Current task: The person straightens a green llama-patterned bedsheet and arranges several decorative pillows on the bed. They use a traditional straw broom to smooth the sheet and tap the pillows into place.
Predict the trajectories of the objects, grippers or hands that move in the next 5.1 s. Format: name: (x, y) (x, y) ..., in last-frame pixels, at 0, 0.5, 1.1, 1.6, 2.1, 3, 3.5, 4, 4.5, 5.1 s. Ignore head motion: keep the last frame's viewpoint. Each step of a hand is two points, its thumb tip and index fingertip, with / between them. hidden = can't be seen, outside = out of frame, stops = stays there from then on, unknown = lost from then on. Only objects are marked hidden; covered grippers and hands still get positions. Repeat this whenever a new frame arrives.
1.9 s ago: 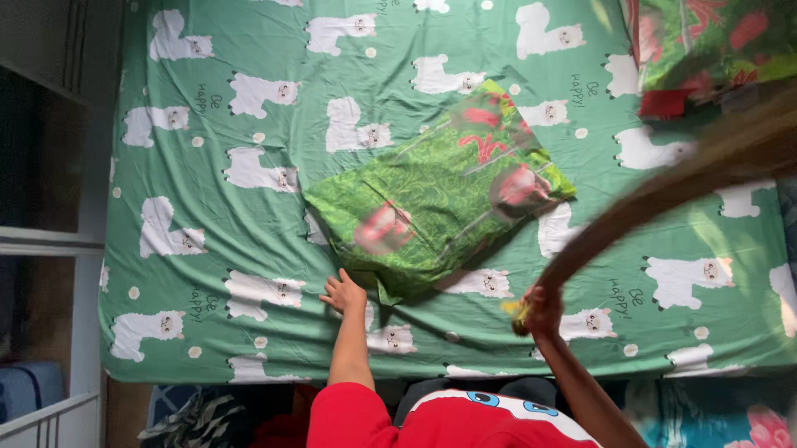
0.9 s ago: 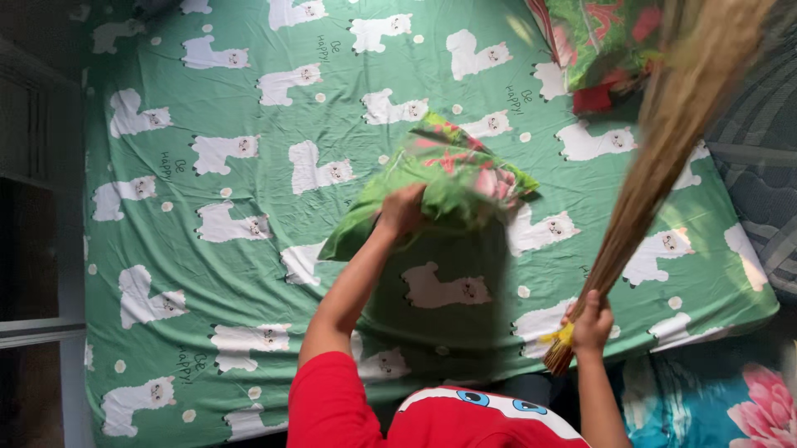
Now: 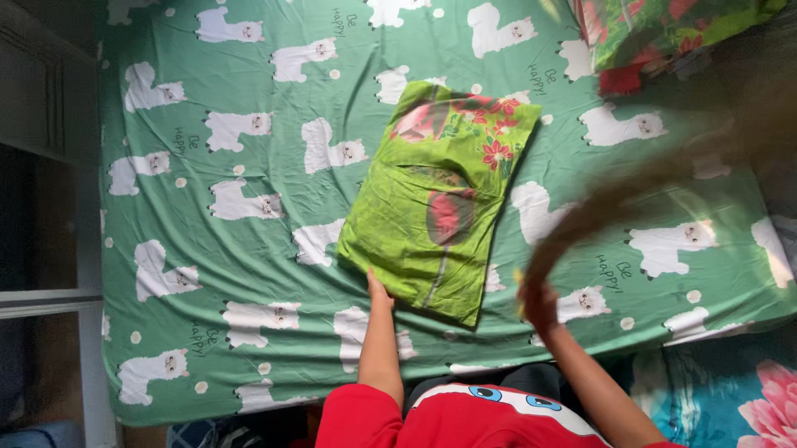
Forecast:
green floral pillow: (436, 199) (436, 198) (444, 196) (448, 162) (528, 161) (454, 224) (557, 181) outside (664, 6) (664, 6)
straw broom with yellow tie: (635, 184) (655, 159) (594, 125) (704, 174) (662, 192) (633, 208) stops
left hand: (366, 257)/(383, 256) (379, 236)/(394, 248) (401, 228)/(405, 248) (414, 156)/(416, 152) (445, 269)/(465, 241) (400, 253)/(389, 266) (472, 118)/(468, 111) outside (535, 134)/(530, 134) (618, 285)/(608, 288)
right hand: (534, 289)/(532, 282) (531, 278)/(536, 272) (539, 266)/(542, 276) (630, 288)/(626, 300) (596, 288)/(604, 294) (519, 229)/(531, 228) (670, 204)/(672, 193) outside (631, 170)/(642, 170) (582, 259)/(618, 266)

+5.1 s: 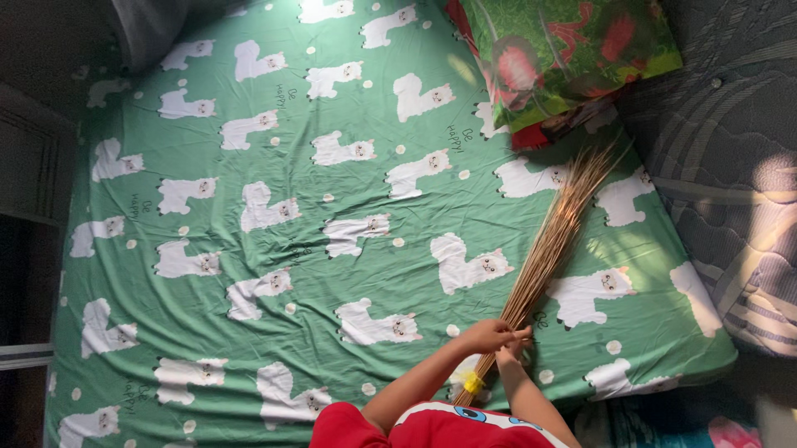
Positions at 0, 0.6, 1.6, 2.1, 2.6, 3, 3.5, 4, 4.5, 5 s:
straw broom with yellow tie: (543, 261) (514, 259) (463, 340) (397, 434) outside (561, 408) (391, 308) outside (216, 390) outside
left hand: (520, 338)/(516, 340) (430, 333)/(428, 332) outside outside outside outside outside outside outside outside
right hand: (492, 309)/(530, 315) (483, 352)/(506, 352) (482, 433)/(491, 390) outside outside outside (397, 378)/(413, 333) outside (215, 447)/(227, 408) outside

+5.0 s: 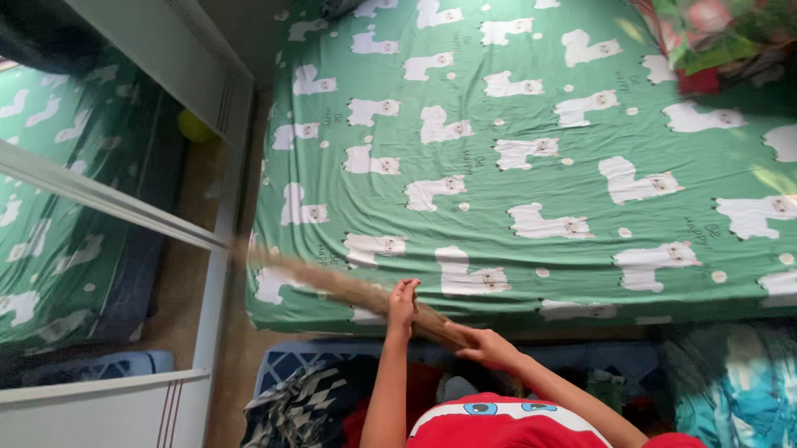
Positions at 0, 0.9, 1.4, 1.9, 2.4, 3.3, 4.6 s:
straw broom with yellow tie: (367, 296) (792, 343) outside outside outside outside hidden
teal bedding bundle with pink flower: (741, 392) (741, 392) (741, 392) (741, 392) (741, 392) outside outside
left hand: (414, 281)/(419, 283) (508, 296)/(510, 300) (618, 377)/(617, 383) outside outside (696, 351)/(672, 349) (736, 279)/(752, 284)
right hand: (457, 355)/(446, 320) (714, 420)/(769, 430) outside outside outside outside outside

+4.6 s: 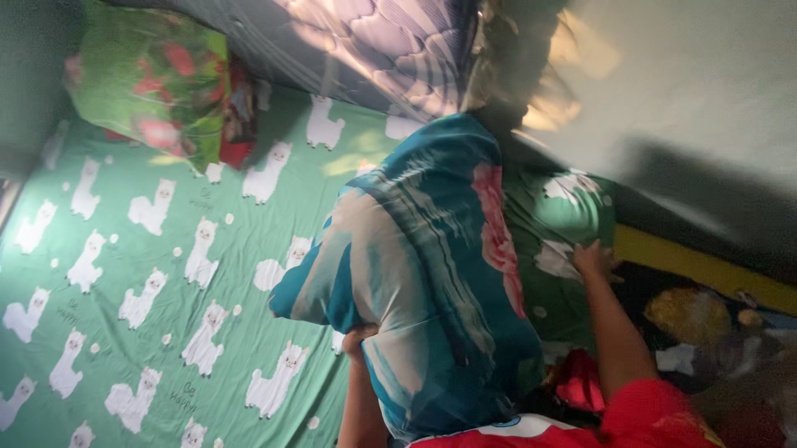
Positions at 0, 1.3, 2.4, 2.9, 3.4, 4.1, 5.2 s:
teal bedding bundle with pink flower: (417, 280) (285, 248) (198, 233) (200, 156) (43, 23) (128, 75) (190, 120)
left hand: (364, 328)/(375, 315) (255, 444)/(236, 436) (218, 395)/(240, 340) (227, 312)/(230, 292) (41, 131)/(31, 148) (199, 124)/(157, 108) (364, 303)/(336, 319)
right hand: (572, 238)/(599, 234) (266, 184)/(243, 159) (69, 116)/(16, 94) (55, 24)/outside outside (195, 56)/(183, 35) (391, 158)/(398, 132)

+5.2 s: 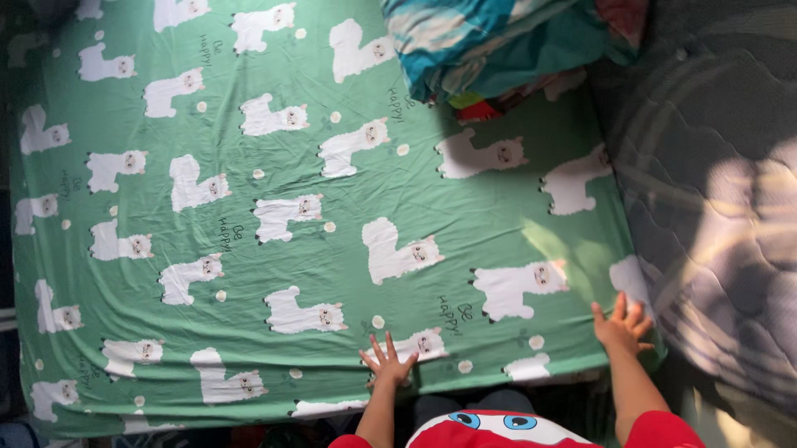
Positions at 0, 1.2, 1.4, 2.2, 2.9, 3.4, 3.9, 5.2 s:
green llama-print pillow: outside outside outside outside outside outside (542, 440) (483, 346)
left hand: (421, 355)/(388, 330) (558, 447)/(556, 403) outside/(561, 413) outside outside outside (357, 383)/(340, 342) (383, 403)/(404, 388)
right hand: (589, 298)/(624, 284) outside outside outside outside outside outside outside

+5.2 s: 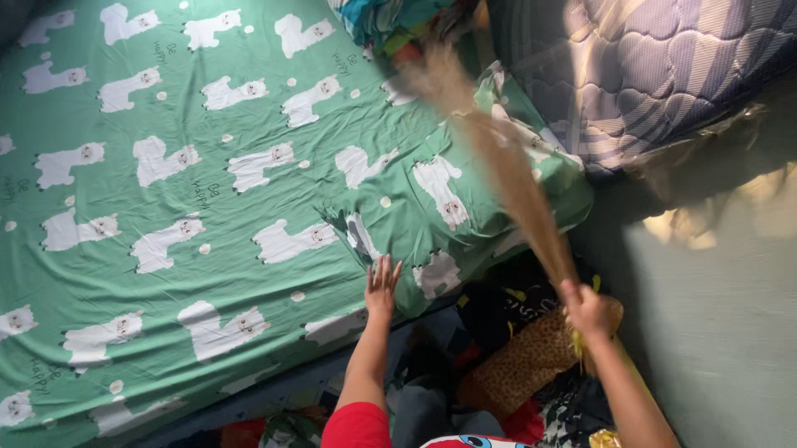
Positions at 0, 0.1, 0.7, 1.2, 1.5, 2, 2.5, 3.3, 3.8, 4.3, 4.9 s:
straw broom with yellow tie: (517, 193) (692, 156) (685, 164) (709, 70) (662, 169) (584, 68) (613, 73) (418, 131) (268, 200) stops
green llama-print pillow: (455, 193) (455, 193) (478, 182) (441, 115) (409, 184) (419, 180) (418, 178) (252, 155) outside (468, 143) (464, 120)
left hand: (384, 278)/(399, 251) (395, 269)/(411, 244) (440, 192)/(440, 188) (337, 143)/(344, 142) (330, 247)/(340, 253) (343, 230)/(335, 259) (379, 210)/(358, 249) (220, 129)/(204, 118) outside (470, 218)/(464, 206) (433, 112)/(403, 115)
right hand: (567, 279)/(570, 295) (644, 246)/(616, 250) (642, 294)/(625, 300) (677, 209)/(649, 212) (629, 204)/(599, 192) (570, 196)/(551, 210) (570, 201)/(555, 215) (462, 227)/(469, 228) (453, 182)/(437, 184) (572, 128)/(552, 153) (511, 83)/(507, 79)

